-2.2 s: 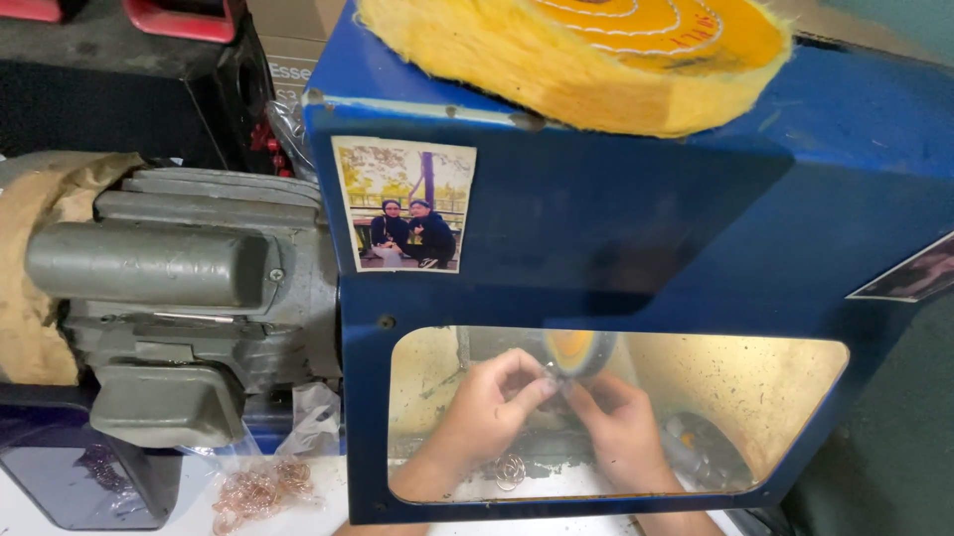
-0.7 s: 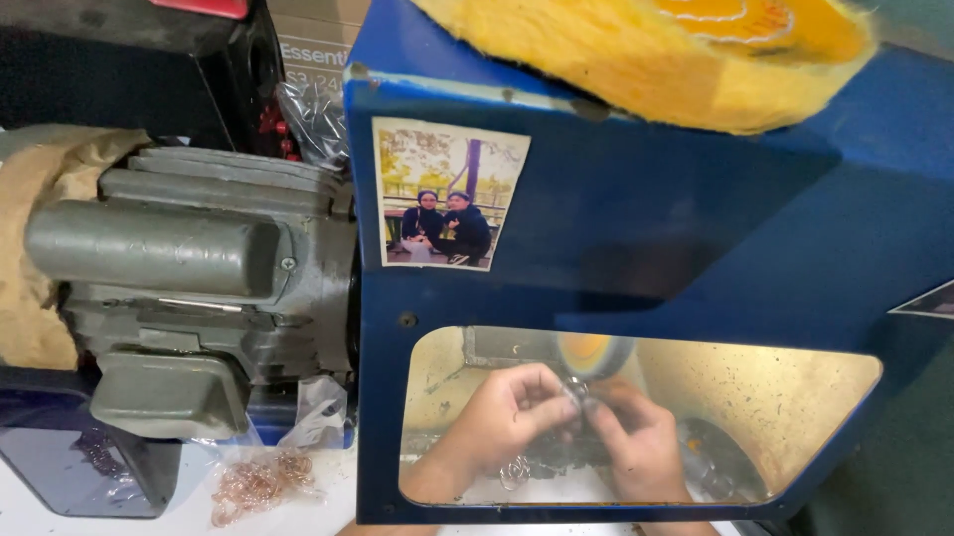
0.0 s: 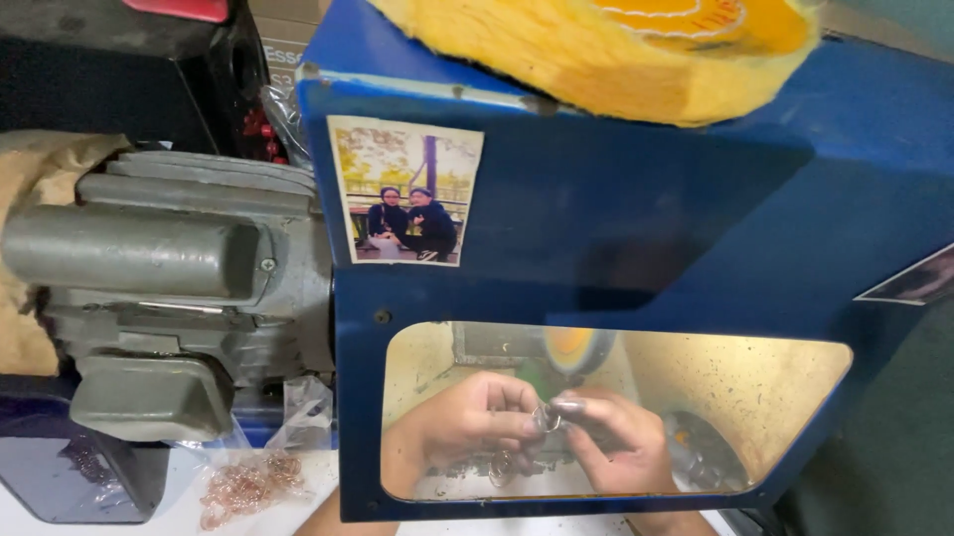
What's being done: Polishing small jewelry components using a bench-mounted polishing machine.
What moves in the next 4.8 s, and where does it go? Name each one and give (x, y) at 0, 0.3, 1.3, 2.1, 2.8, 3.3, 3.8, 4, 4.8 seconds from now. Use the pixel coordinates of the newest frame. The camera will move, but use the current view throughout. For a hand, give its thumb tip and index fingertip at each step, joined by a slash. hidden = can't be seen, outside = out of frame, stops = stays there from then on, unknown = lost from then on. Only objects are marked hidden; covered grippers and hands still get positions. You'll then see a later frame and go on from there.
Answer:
small metal ring: (549, 418) (553, 393) (564, 393) (555, 384) (563, 389) (562, 377) stops
left hand: (541, 426)/(543, 431) (547, 393)/(543, 389) (558, 396)/(553, 400) (549, 389)/(540, 394) (563, 405)/(554, 405) (564, 379)/(564, 386) (555, 390)/(549, 393) (554, 377)/(554, 384) (555, 386)/(559, 387)
right hand: (564, 423)/(562, 401) (567, 401)/(561, 392) (576, 400)/(568, 390) (562, 391)/(557, 381) (569, 393)/(565, 390) (570, 378)/(556, 376) (567, 389)/(560, 384) (570, 386)/(554, 378) (565, 383)/(552, 387)

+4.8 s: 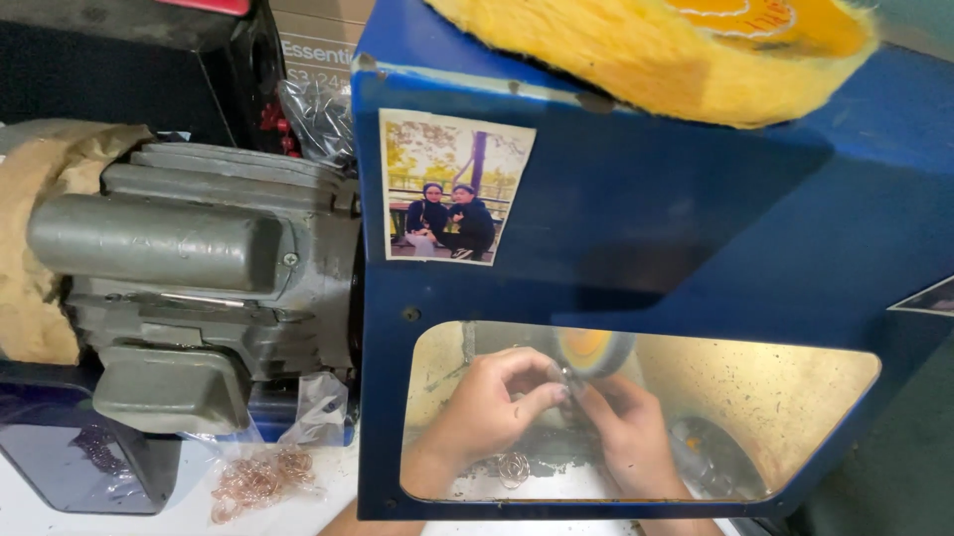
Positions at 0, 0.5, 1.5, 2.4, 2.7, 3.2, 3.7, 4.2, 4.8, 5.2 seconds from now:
small metal ring: (569, 380) (568, 370) (570, 380) (563, 367) (567, 379) (574, 386) (565, 374) (579, 387) (586, 403) (579, 412)
left hand: (568, 386)/(571, 387) (571, 376)/(568, 382) (565, 382)/(566, 393) (564, 373)/(565, 380) (563, 382)/(562, 392) (568, 384)/(574, 397) (560, 369)/(572, 391) (576, 379)/(582, 400) (580, 393)/(584, 414) (576, 403)/(580, 414)
right hand: (576, 384)/(562, 387) (579, 380)/(565, 377) (577, 392)/(565, 385) (579, 377)/(567, 371) (581, 385)/(570, 391) (575, 404)/(571, 394) (571, 385)/(564, 395) (584, 403)/(578, 395) (583, 420)/(586, 413) (575, 432)/(583, 426)

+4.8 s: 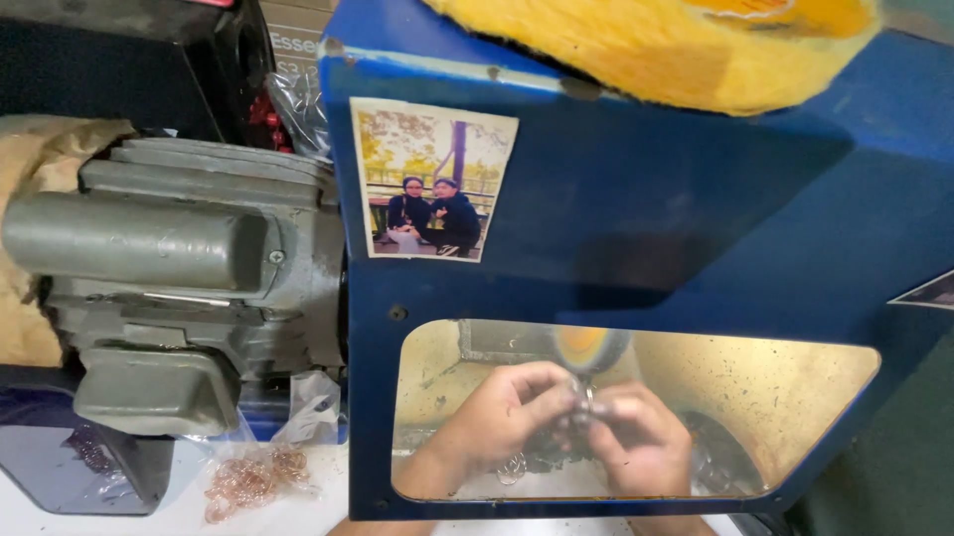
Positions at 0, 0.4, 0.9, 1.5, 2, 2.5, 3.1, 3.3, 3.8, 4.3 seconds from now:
left hand: (577, 388)/(581, 409) (573, 398)/(577, 409) (569, 386)/(577, 385) (574, 386)/(574, 382) (595, 419)/(583, 401) (574, 402)/(578, 404) (577, 394)/(574, 380) (577, 393)/(581, 380) (576, 393)/(578, 382) (582, 399)/(576, 388)
right hand: (580, 415)/(584, 408) (572, 427)/(580, 421) (575, 415)/(576, 407) (580, 394)/(578, 379) (587, 419)/(589, 404) (578, 422)/(584, 403) (580, 391)/(583, 387) (582, 392)/(586, 381) (591, 391)/(589, 385) (590, 392)/(591, 386)

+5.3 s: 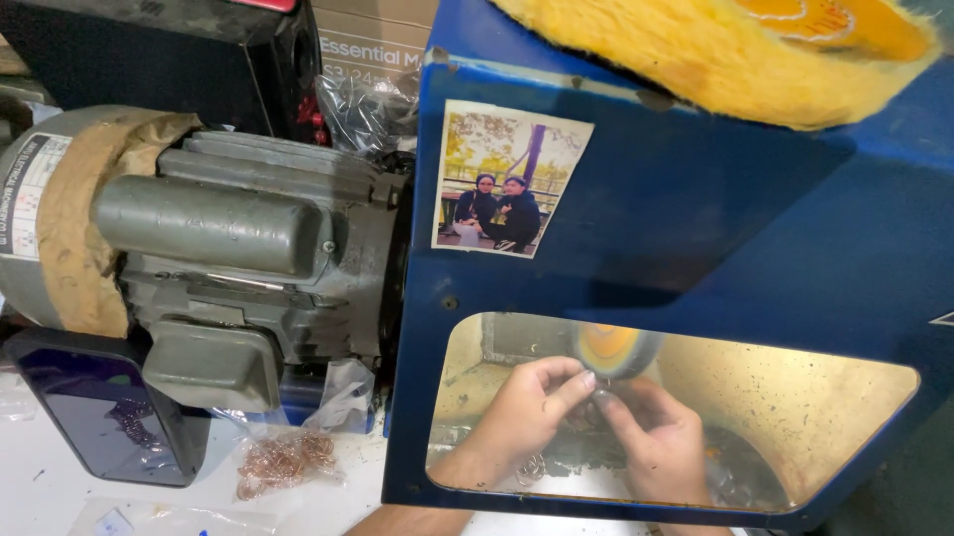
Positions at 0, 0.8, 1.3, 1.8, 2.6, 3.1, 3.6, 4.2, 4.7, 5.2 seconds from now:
left hand: (595, 377)/(605, 392) (598, 383)/(606, 395) (600, 399)/(599, 393) (583, 375)/(587, 375) (580, 371)/(587, 372) (584, 390)/(579, 387) (585, 372)/(595, 371) (590, 385)/(595, 387) (583, 382)/(583, 385) (591, 377)/(590, 374)
right hand: (603, 399)/(600, 386) (604, 400)/(602, 390) (604, 387)/(594, 387) (596, 384)/(587, 378) (595, 383)/(581, 380) (595, 404)/(596, 395) (600, 382)/(587, 375) (601, 394)/(590, 391) (595, 396)/(594, 387) (605, 387)/(594, 380)

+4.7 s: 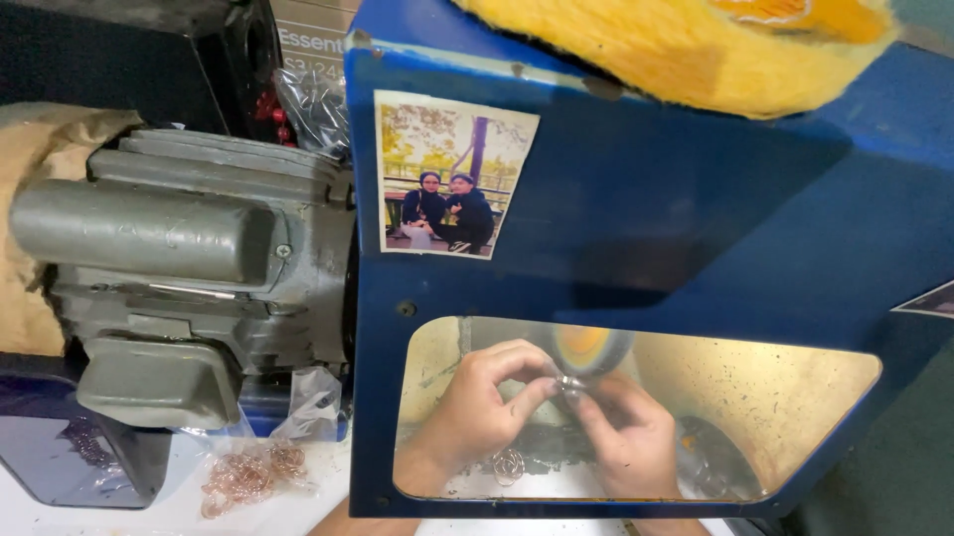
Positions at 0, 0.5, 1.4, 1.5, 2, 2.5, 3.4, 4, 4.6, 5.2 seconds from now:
small metal ring: (568, 384) (571, 374) (569, 367) (578, 374) (571, 373) (573, 391) outside hidden hidden hidden
small metal ring: hidden hidden hidden hidden hidden hidden hidden (570, 390) (557, 378) (521, 337)
green polishing compound bar: hidden hidden hidden hidden hidden (565, 391) (565, 391) (565, 391) (555, 405) (544, 419)
left hand: (558, 382)/(559, 384) (567, 376)/(566, 372) (565, 371)/(565, 367) (571, 379)/(569, 381) (563, 376)/(566, 376) (568, 407)/(555, 368) (532, 355)/(524, 368) (569, 406)/(557, 386) (555, 386)/(551, 390) (528, 347)/(519, 331)
right hand: (573, 394)/(572, 385) (583, 384)/(572, 377) (580, 375)/(569, 374) (587, 384)/(577, 381) (581, 381)/(567, 381) (580, 398)/(580, 387) outside (576, 395)/(586, 382) (564, 391)/(560, 377) (563, 432)/(529, 391)

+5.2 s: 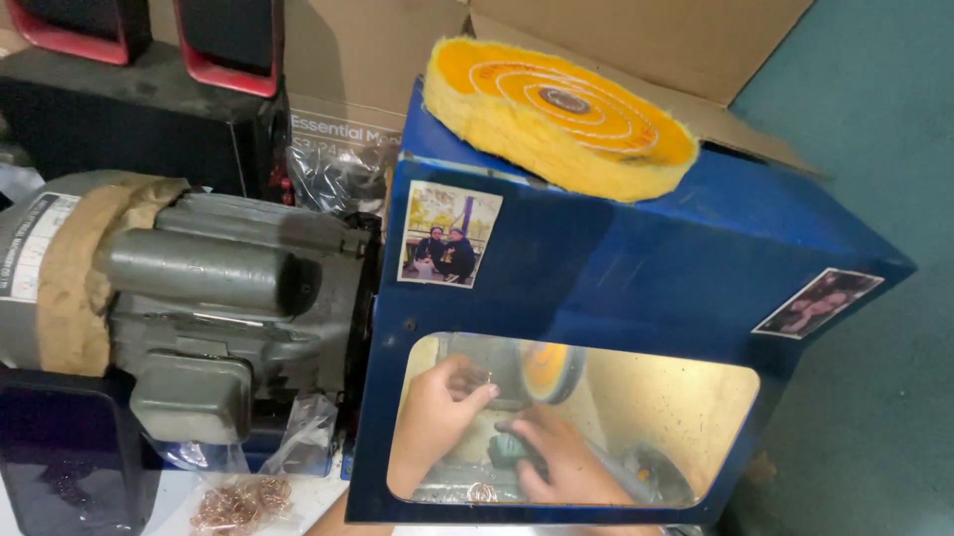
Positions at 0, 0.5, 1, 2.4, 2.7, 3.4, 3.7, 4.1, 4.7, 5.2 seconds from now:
small metal ring: (489, 378) (491, 382) (487, 381) (520, 405) (532, 406) stops
green polishing compound bar: (508, 447) (521, 414) (544, 420) hidden hidden hidden hidden hidden hidden hidden
left hand: (495, 386)/(487, 374) (497, 386)/(488, 374) (493, 388)/(489, 376) (523, 410)/(510, 402) (531, 403)/(512, 405) (528, 414)/(530, 420) (529, 411)/(531, 413) (529, 409)/(528, 416) stops
right hand: (527, 468)/(496, 430) (516, 429)/(510, 405) (526, 421)/(516, 398) (528, 413)/(513, 408) (538, 408)/(516, 393) (541, 413)/(520, 415) (536, 409)/(518, 409) (532, 408)/(510, 415) stops

